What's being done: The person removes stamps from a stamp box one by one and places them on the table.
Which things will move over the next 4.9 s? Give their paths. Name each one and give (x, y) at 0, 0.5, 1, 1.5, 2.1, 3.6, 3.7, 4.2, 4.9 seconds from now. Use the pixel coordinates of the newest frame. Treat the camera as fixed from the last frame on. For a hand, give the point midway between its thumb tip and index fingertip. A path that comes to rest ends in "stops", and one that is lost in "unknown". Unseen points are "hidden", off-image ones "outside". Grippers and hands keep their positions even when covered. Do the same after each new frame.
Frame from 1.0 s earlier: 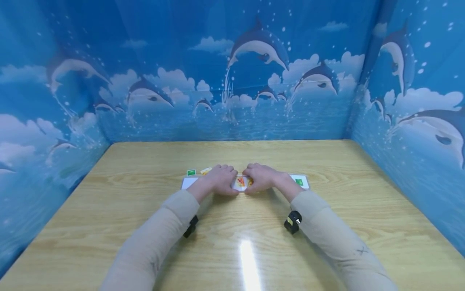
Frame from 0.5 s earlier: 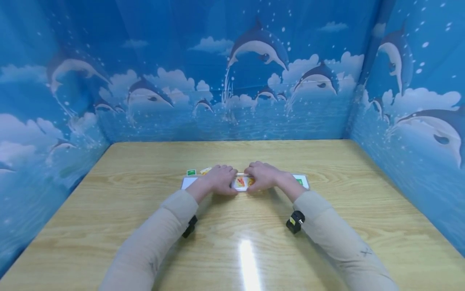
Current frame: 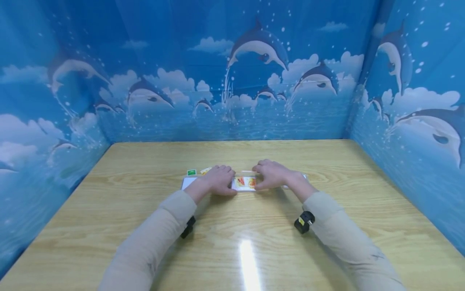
clear plastic box lid: (248, 180) (257, 182) (254, 189) (251, 203) (247, 213) stops
right hand: (253, 179) (255, 182) (252, 191) (250, 203) (247, 214) (245, 210) (245, 206) (250, 187) (250, 175)

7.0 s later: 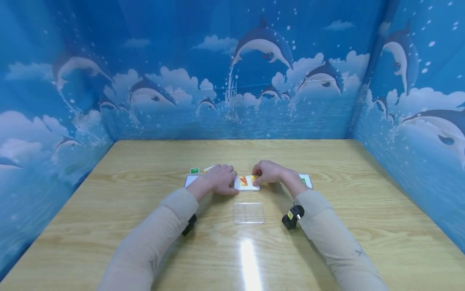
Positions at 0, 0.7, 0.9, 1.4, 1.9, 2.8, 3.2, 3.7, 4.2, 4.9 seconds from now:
orange and yellow stamp: (254, 179) (254, 179) (254, 179) (255, 179) (254, 179) (255, 179) (255, 179) (255, 179) (258, 177) (256, 168)
right hand: (252, 181) (253, 181) (253, 181) (253, 180) (253, 181) (253, 181) (254, 181) (256, 179) (261, 175) (261, 166)

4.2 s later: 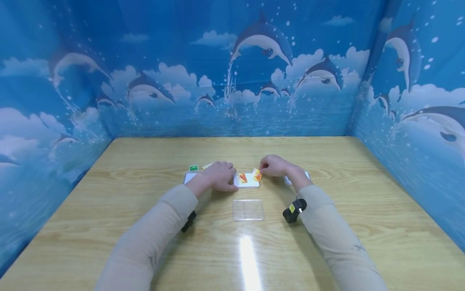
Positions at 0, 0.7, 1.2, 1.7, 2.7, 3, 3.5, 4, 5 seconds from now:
orange and yellow stamp: (257, 175) (255, 165) (254, 164) (253, 167) stops
right hand: (260, 172) (261, 164) (260, 164) (259, 166) (259, 165) (258, 164) (249, 163) (243, 174) (241, 178)

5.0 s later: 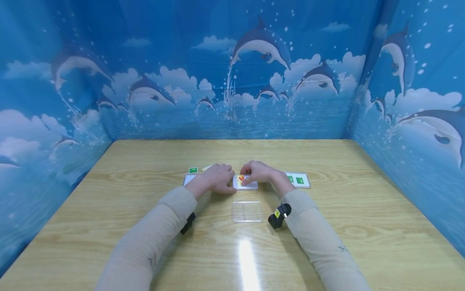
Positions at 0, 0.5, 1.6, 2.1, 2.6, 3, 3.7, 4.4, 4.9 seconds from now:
orange and yellow stamp: (241, 179) (241, 178) (243, 174) (245, 165) (242, 161) (237, 164) (237, 169) stops
left hand: (234, 185) (234, 185) (234, 185) (233, 186) (233, 186) (233, 186) (233, 186) (234, 184) (230, 176)
right hand: (240, 180) (240, 180) (248, 172) (250, 164) (246, 160) (242, 163) (242, 169) (242, 170) (245, 163)

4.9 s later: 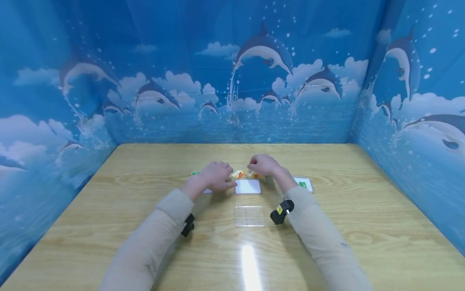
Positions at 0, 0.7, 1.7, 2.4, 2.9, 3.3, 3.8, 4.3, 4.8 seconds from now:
clear plastic box lid: (250, 216) (250, 216) (250, 216) (251, 216) (251, 213) (251, 208) (250, 194) (249, 185) (249, 185)
left hand: (234, 179) (221, 168) (245, 204) (245, 219) (246, 216) (244, 211) (243, 199) (242, 187) (242, 185)
right hand: (248, 167) (260, 168) (256, 207) (256, 217) (257, 214) (258, 208) (258, 197) (255, 186) (254, 185)

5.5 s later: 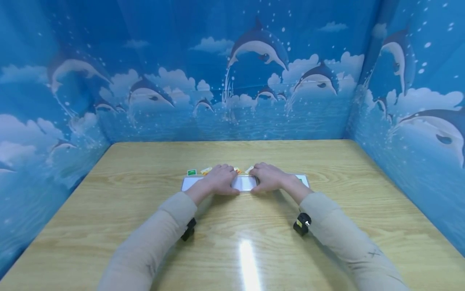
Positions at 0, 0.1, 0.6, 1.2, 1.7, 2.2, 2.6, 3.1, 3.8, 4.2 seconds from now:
left hand: (238, 184) (237, 185) (237, 184) (237, 185) (237, 185) (238, 186) (238, 186) (241, 181) (252, 177) (263, 176)
right hand: (250, 185) (249, 185) (249, 184) (249, 184) (249, 185) (249, 185) (249, 185) (255, 181) (274, 177) (285, 174)

